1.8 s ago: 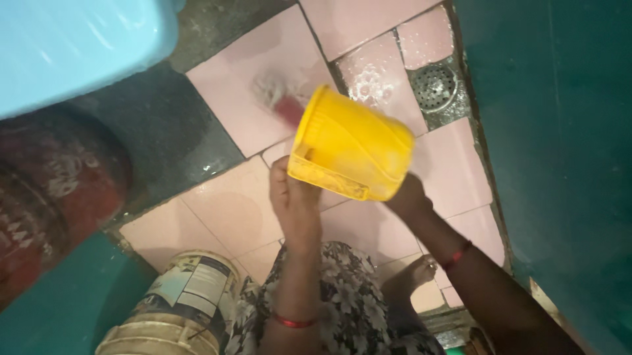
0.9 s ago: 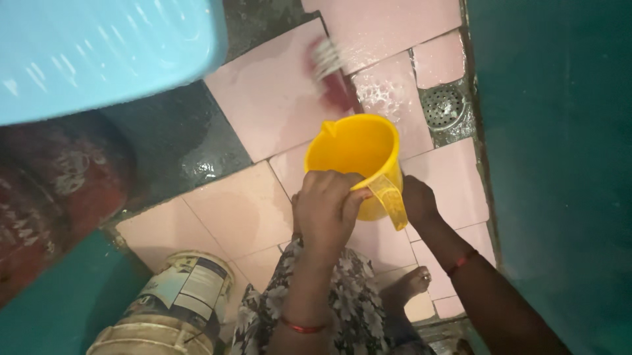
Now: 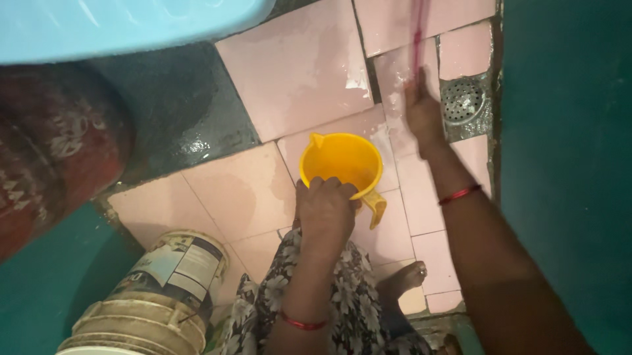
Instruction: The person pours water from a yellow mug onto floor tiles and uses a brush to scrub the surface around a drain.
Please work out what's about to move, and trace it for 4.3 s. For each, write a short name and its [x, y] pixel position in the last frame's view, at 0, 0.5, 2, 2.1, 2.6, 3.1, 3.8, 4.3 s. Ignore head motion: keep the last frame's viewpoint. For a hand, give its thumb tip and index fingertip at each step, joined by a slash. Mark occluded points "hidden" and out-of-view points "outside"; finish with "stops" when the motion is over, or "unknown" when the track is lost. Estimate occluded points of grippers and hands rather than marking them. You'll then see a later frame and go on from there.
yellow plastic mug: [342, 170] [336, 182] [331, 192] [328, 191] [323, 192] [316, 197] [317, 178] [323, 173]
red long-handled scrub brush: [419, 25] [359, 49] [364, 89] [346, 134] [333, 92] [312, 108] [476, 41] [417, 76]
left hand: [358, 203]/[352, 196] [352, 221]/[345, 213] [344, 222]/[341, 219] [343, 221]/[339, 218] [339, 220]/[334, 218] [332, 220]/[331, 221] [335, 211]/[334, 202] [343, 206]/[338, 201]
right hand: [401, 91]/[417, 73] [363, 121]/[376, 101] [397, 157]/[408, 130] [400, 174]/[406, 146] [365, 149]/[371, 124] [370, 149]/[370, 120] [446, 128]/[461, 112] [437, 144]/[449, 129]

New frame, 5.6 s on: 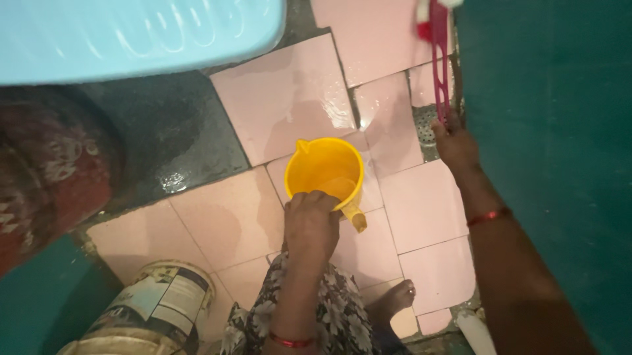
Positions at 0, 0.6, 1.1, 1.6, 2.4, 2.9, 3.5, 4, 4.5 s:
yellow plastic mug: [325, 176] [332, 172] [331, 164] [338, 160] [339, 154] [339, 156] [332, 154] [330, 156] [341, 172]
red long-handled scrub brush: [440, 57] [356, 42] [441, 13] [407, 14] [371, 3] hidden hidden [462, 59] [464, 225]
left hand: [339, 213]/[337, 203] [347, 208]/[343, 204] [349, 203]/[345, 196] [356, 198]/[354, 189] [355, 192]/[356, 180] [355, 189]/[355, 180] [348, 186]/[349, 175] [349, 187]/[350, 174] [357, 203]/[356, 193]
right hand: [427, 126]/[439, 109] [407, 91]/[417, 69] [425, 38]/[442, 22] [405, 26]/[421, 13] [420, 72]/[430, 29] unknown

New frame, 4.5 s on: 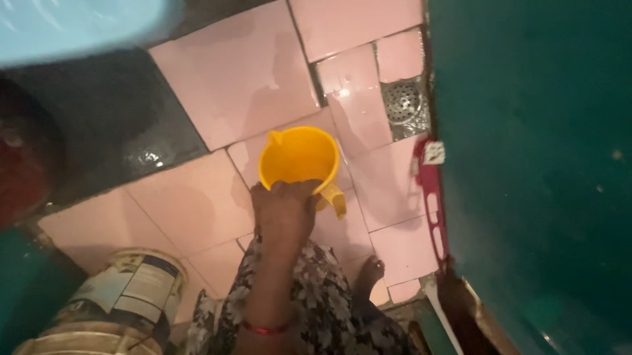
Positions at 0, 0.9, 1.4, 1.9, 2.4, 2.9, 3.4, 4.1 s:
yellow plastic mug: [300, 165] outside outside [88, 332] [95, 346] outside outside [426, 270]
red long-handled scrub brush: [433, 207] [399, 209] [352, 221] [392, 205] [428, 162] [445, 204] [412, 223] [409, 188]
left hand: [317, 196]/[316, 187] outside outside [111, 338]/[102, 324] [163, 307]/[153, 300] [279, 274]/[279, 270] [271, 288]/[270, 282] [413, 312]/[419, 306]
right hand: [432, 269]/[447, 247] [415, 266]/[423, 248] [387, 276]/[394, 256] [407, 266]/[418, 247] [430, 221]/[439, 218] [436, 264]/[463, 249] [401, 285]/[411, 270] [408, 288]/[405, 284]

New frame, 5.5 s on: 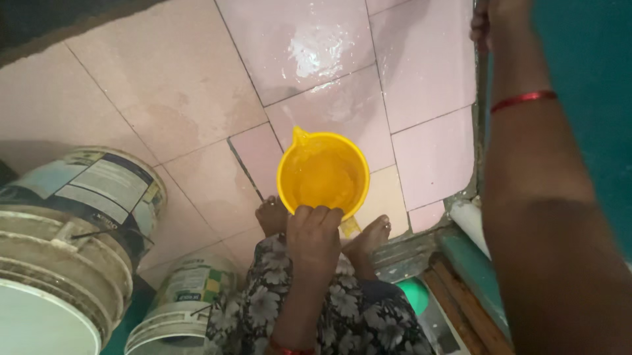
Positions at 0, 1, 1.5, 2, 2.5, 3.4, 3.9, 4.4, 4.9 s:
yellow plastic mug: [324, 177] [352, 172] [350, 168] [364, 178] [380, 183] [383, 193] [373, 195] [378, 194] [368, 191]
red long-handled scrub brush: hidden [484, 46] [463, 81] [458, 214] [461, 72] [439, 132] [416, 163] [432, 227] [425, 87]
left hand: [334, 225]/[339, 219] [355, 223]/[362, 214] [357, 212]/[364, 204] [366, 222]/[373, 216] [378, 225]/[386, 217] [381, 237]/[392, 226] [369, 238]/[384, 225] [373, 238]/[389, 226] [366, 234]/[383, 221]
right hand: outside [494, 94]/[476, 125] [463, 136]/[447, 153] [452, 254]/[436, 256] [466, 109]/[451, 135] [432, 180]/[419, 189] [392, 210]/[379, 208] [411, 255]/[395, 268] [432, 130]/[421, 150]

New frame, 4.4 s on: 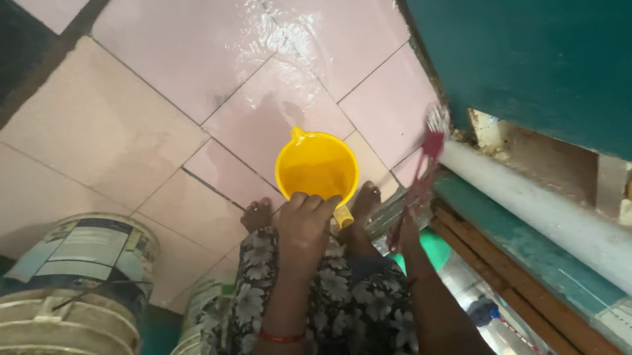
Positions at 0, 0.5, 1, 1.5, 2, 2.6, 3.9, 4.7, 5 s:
yellow plastic mug: [317, 172] [308, 171] [305, 174] [345, 203] [438, 225] [391, 208] [269, 184] [253, 186] [250, 187]
red long-handled scrub brush: [423, 173] [357, 36] [426, 146] [417, 135] [439, 154] [381, 122] [395, 137] [406, 141] [374, 100]
left hand: [326, 215]/[337, 199] [320, 213]/[330, 195] [321, 218]/[328, 202] [359, 249]/[363, 226] [452, 274]/[457, 263] [401, 249]/[416, 229] [286, 223]/[296, 197] [271, 224]/[280, 199] [269, 226]/[278, 199]
right hand: [411, 206]/[399, 223] [381, 77]/[379, 102] [422, 187]/[413, 209] [419, 176]/[407, 184] [393, 232]/[402, 240] [368, 188]/[379, 175] [371, 170]/[357, 172] [384, 149]/[360, 162] [344, 147]/[344, 145]

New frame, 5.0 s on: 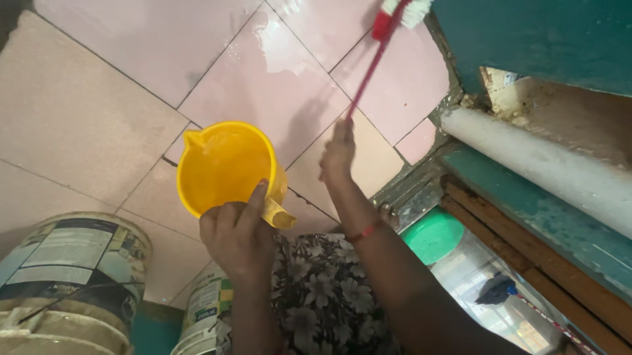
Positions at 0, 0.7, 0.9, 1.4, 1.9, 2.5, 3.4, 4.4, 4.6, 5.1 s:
yellow plastic mug: [230, 172] [237, 171] [243, 168] [254, 168] [279, 166] [423, 182] [393, 186] [222, 196] [218, 194] [180, 204]
red long-handled scrub brush: [372, 67] [408, 132] [371, 74] [377, 103] [398, 126] [378, 113] [394, 121] [346, 109] [388, 174] [315, 87]
left hand: [256, 214]/[263, 183] [262, 211]/[269, 183] [269, 213]/[277, 182] [278, 209]/[290, 185] [297, 209]/[312, 185] [448, 214]/[466, 198] [434, 200]/[436, 195] [263, 237]/[263, 216] [248, 234]/[250, 216] [222, 245]/[217, 224]
right hand: [341, 122]/[342, 121] [374, 147]/[372, 147] [345, 124]/[343, 132] [351, 142]/[340, 145] [369, 180]/[364, 181] [381, 212]/[384, 194] [366, 192]/[367, 183] [346, 179]/[355, 167] [352, 202]/[361, 196] [303, 144]/[313, 133]

